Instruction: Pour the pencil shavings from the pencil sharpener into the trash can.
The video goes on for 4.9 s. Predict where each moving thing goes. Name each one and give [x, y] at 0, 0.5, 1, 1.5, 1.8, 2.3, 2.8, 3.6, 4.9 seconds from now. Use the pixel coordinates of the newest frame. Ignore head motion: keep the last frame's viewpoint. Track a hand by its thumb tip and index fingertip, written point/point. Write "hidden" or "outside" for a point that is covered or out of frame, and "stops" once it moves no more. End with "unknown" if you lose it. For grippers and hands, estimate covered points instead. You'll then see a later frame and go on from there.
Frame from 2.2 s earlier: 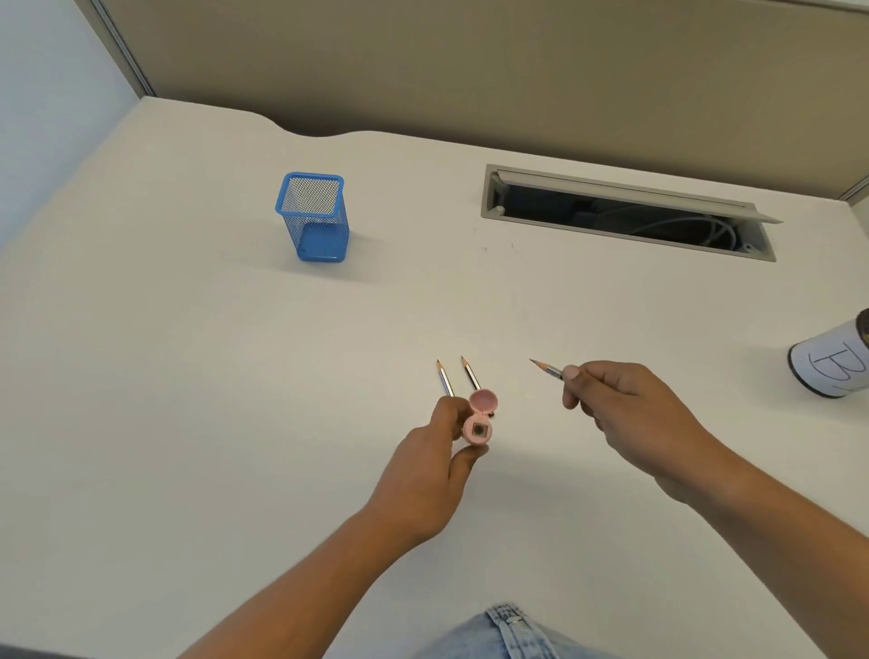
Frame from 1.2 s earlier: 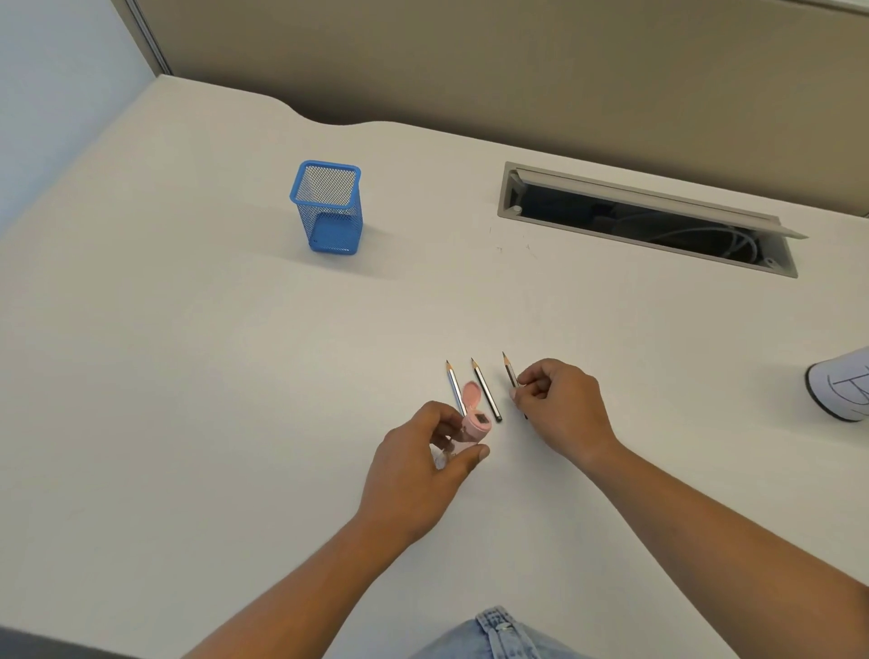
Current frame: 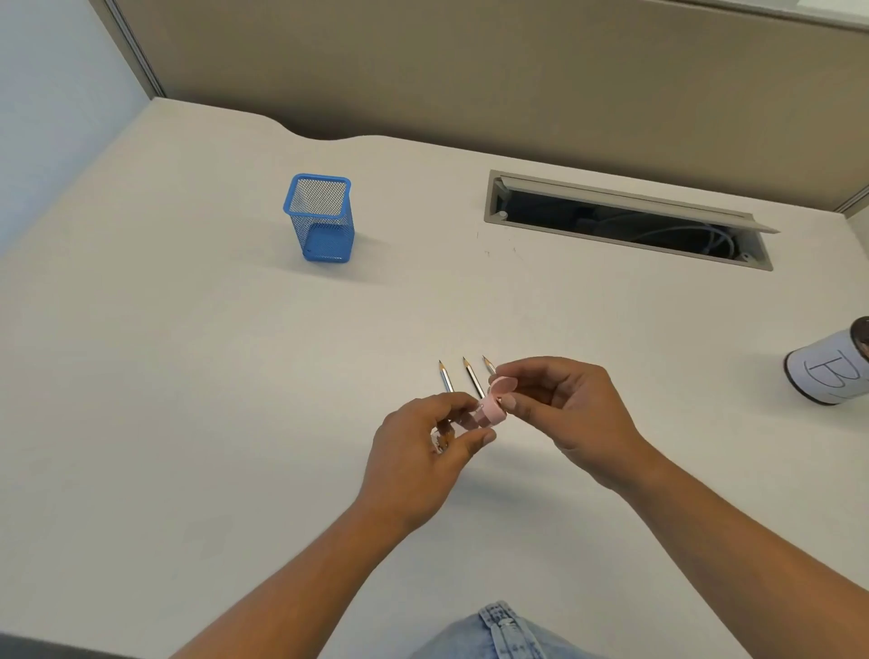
clear pencil sharpener tube: [459, 427] [458, 426] [481, 426] [557, 416] [588, 428] [631, 442] [620, 467] [599, 452] [615, 403]
pink pencil sharpener cap: [493, 408] [497, 408] [523, 415] [595, 407] [622, 424] [679, 434] [669, 442] [648, 434] [693, 398]
left hand: [489, 428]/[482, 404] [494, 431]/[482, 398] [521, 437]/[502, 400] [575, 425]/[574, 399] [615, 434]/[607, 414] [666, 451]/[662, 443] [658, 476]/[640, 455] [643, 446]/[621, 433] [612, 426]/[608, 415]
right hand: [502, 400]/[496, 377] [500, 417]/[495, 412] [517, 428]/[515, 398] [603, 397]/[579, 406] [632, 393]/[608, 419] [693, 414]/[661, 437] [647, 406]/[654, 458] [615, 398]/[646, 433] [697, 364]/[689, 412]

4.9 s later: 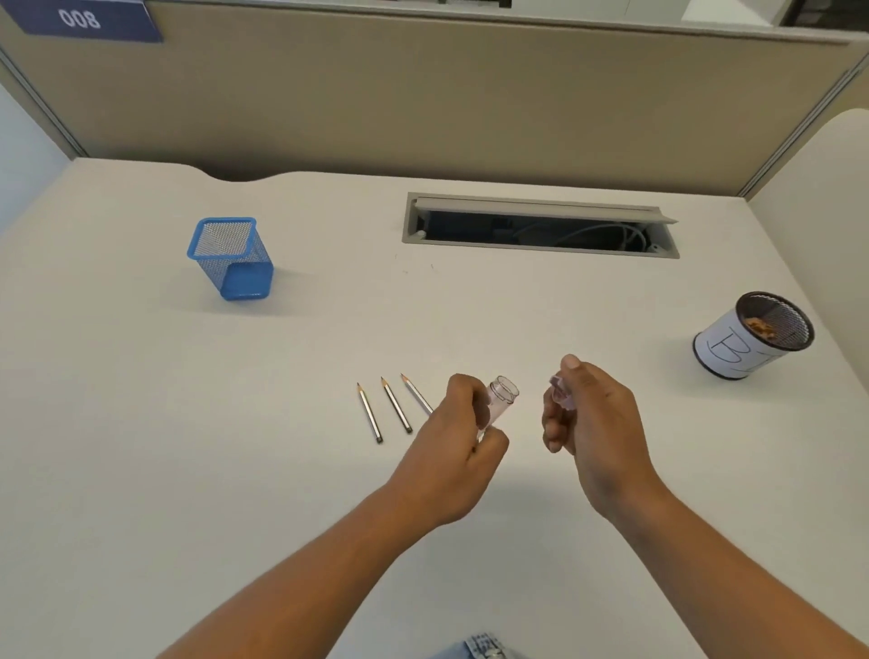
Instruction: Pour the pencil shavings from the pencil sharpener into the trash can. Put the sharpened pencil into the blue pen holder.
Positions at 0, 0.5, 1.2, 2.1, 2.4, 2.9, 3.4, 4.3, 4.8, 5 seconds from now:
clear pencil sharpener tube: [494, 405] [600, 351] [748, 301] [773, 292] [679, 315] [452, 432] [372, 448] [388, 446] stops
pink pencil sharpener cap: [562, 391] [647, 426] [659, 432] [664, 429] [654, 422] [526, 439] [423, 442] [433, 435] stops
left hand: [494, 427]/[488, 418] [589, 370]/[588, 347] [733, 308]/[738, 287] [772, 299]/[780, 281] [667, 323]/[674, 299] [444, 449]/[440, 419] [371, 465]/[366, 434] [379, 450]/[390, 441] [387, 455]/[390, 427] [387, 457]/[387, 430]
right hand: [564, 358]/[559, 405] [647, 408]/[657, 440] [637, 424]/[656, 431] [640, 421]/[660, 429] [631, 423]/[641, 415] [517, 457]/[518, 423] [419, 458]/[415, 426] [432, 455]/[426, 422] [426, 454]/[425, 423] [427, 458]/[432, 438]

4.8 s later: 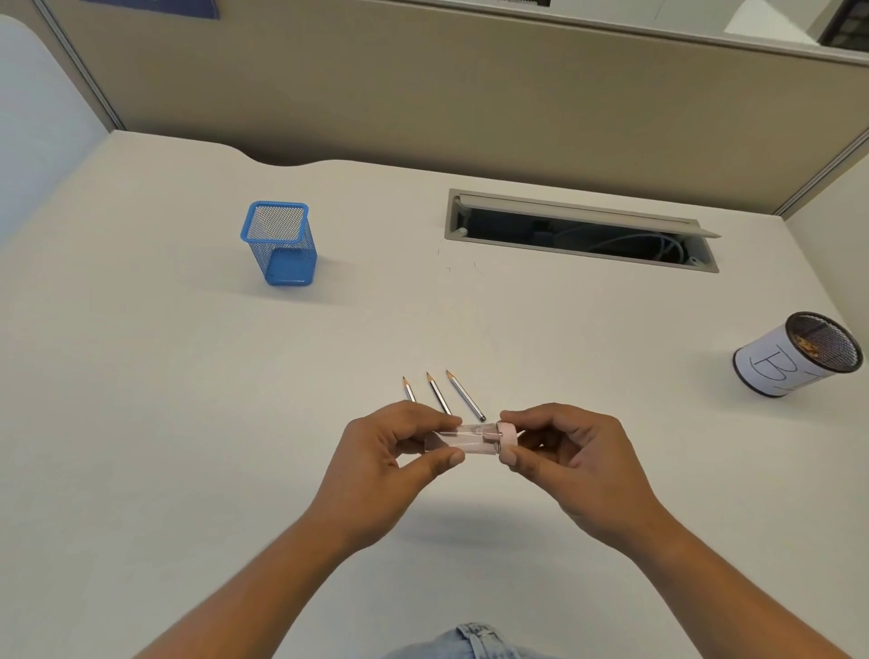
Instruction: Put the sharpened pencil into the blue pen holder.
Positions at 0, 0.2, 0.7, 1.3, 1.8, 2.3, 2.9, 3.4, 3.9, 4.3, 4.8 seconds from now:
striped pencil: [466, 395] [466, 395] [466, 395] [466, 395] [466, 395] [466, 395] [467, 395] [453, 387] [447, 361] [445, 371] [442, 383]
striped pencil: [410, 391] [410, 391] [410, 391] [410, 391] [410, 391] [410, 391] [414, 400] [401, 405] [387, 379] stops
striped pencil: [440, 397] [440, 397] [440, 397] [440, 397] [440, 397] [440, 397] [440, 397] [440, 397] [440, 397] [409, 377] [412, 391]
clear pencil sharpener tube: [464, 439] [464, 442] [464, 435] [484, 440] [514, 376] [506, 375] stops
pink pencil sharpener cap: [506, 438] [508, 442] [502, 434] [523, 443] [543, 383] [534, 380] stops
left hand: [456, 453]/[461, 426] [457, 456]/[459, 429] [456, 447]/[461, 418] [481, 449]/[484, 421] [449, 435]/[431, 408] [424, 411]/[402, 426] [420, 408]/[408, 420] [403, 425]/[389, 434] [391, 396]/[386, 405] [380, 394]/[375, 395] [379, 401]/[376, 402]
right hand: [504, 455]/[499, 424] [504, 459]/[504, 439] [501, 454]/[503, 433] [504, 459]/[496, 427] [534, 392]/[528, 373] [524, 386]/[519, 372] [469, 405]/[468, 391] [457, 399]/[450, 394] [423, 369]/[419, 379] [411, 374]/[406, 388] [407, 390]/[412, 392]

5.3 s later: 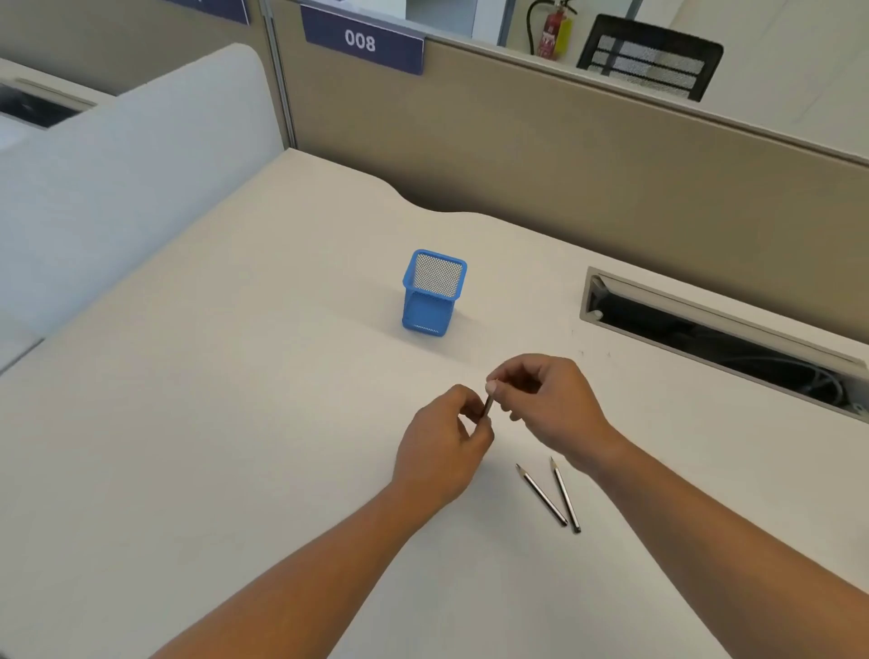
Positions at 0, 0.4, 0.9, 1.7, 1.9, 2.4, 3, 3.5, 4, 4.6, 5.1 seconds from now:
striped pencil: [565, 495] [565, 495] [565, 495] [536, 479] [530, 476] [572, 474] [550, 457] [501, 413] [484, 301] [461, 284] [444, 280]
striped pencil: [487, 406] [449, 251] [429, 281] [425, 292] stops
striped pencil: [542, 495] [542, 495] [542, 495] [530, 478] [524, 477] [559, 470] [539, 455] [481, 397] [433, 274] [423, 299] [434, 314]
left hand: [488, 416]/[482, 409] [444, 427]/[433, 393] [444, 430]/[433, 401] [444, 433]/[429, 402] [443, 432]/[430, 401] [444, 430]/[431, 397] [516, 451]/[511, 442] [487, 375]/[488, 375] [438, 236]/[438, 242] [422, 260]/[418, 254] [409, 267]/[400, 268]
right hand: [490, 385]/[489, 385] [468, 234]/[461, 234] [437, 264]/[434, 266] [532, 486]/[534, 484] [535, 483]/[533, 486] [575, 486]/[581, 469] [559, 474]/[560, 474] [485, 386]/[489, 394] [488, 269]/[486, 261] [465, 247]/[464, 246] [441, 240]/[441, 246]

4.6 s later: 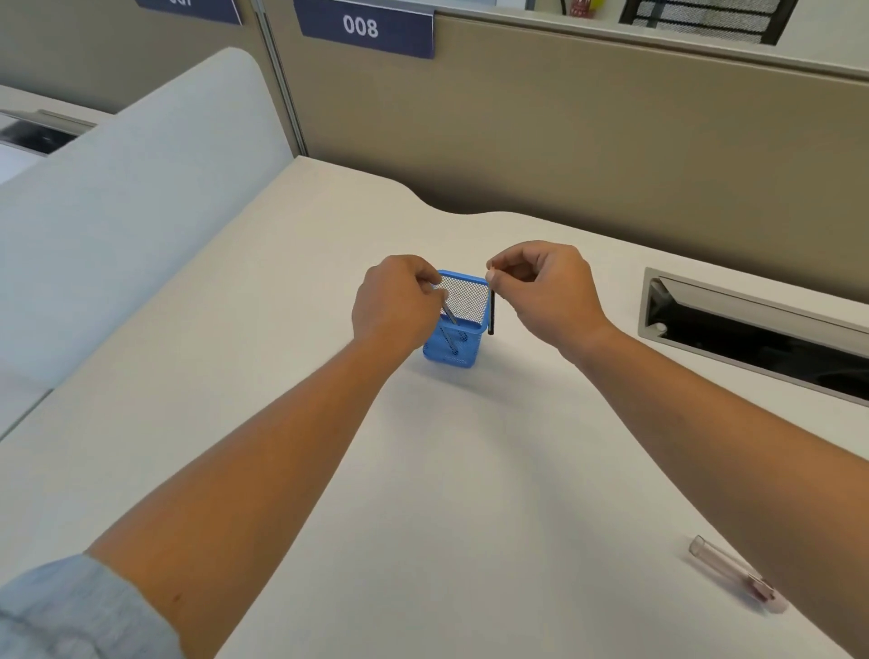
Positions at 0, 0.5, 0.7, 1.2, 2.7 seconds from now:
striped pencil: [492, 300] [471, 295] [463, 306] [468, 335] [468, 335]
striped pencil: [449, 314] [463, 329] stops
clear pencil sharpener tube: [728, 568] [728, 568] [728, 568] [728, 568] [700, 597]
pink pencil sharpener cap: [774, 601] [774, 601] [774, 601] [774, 601] [749, 619]
left hand: [441, 287]/[436, 279] [425, 296]/[416, 296] [424, 300]/[421, 306] [426, 302]/[424, 311] [576, 593]/[569, 559]
right hand: [491, 270]/[490, 269] [462, 262]/[463, 269] [449, 284]/[450, 288] [456, 288]/[451, 291] [711, 612]/[694, 578]

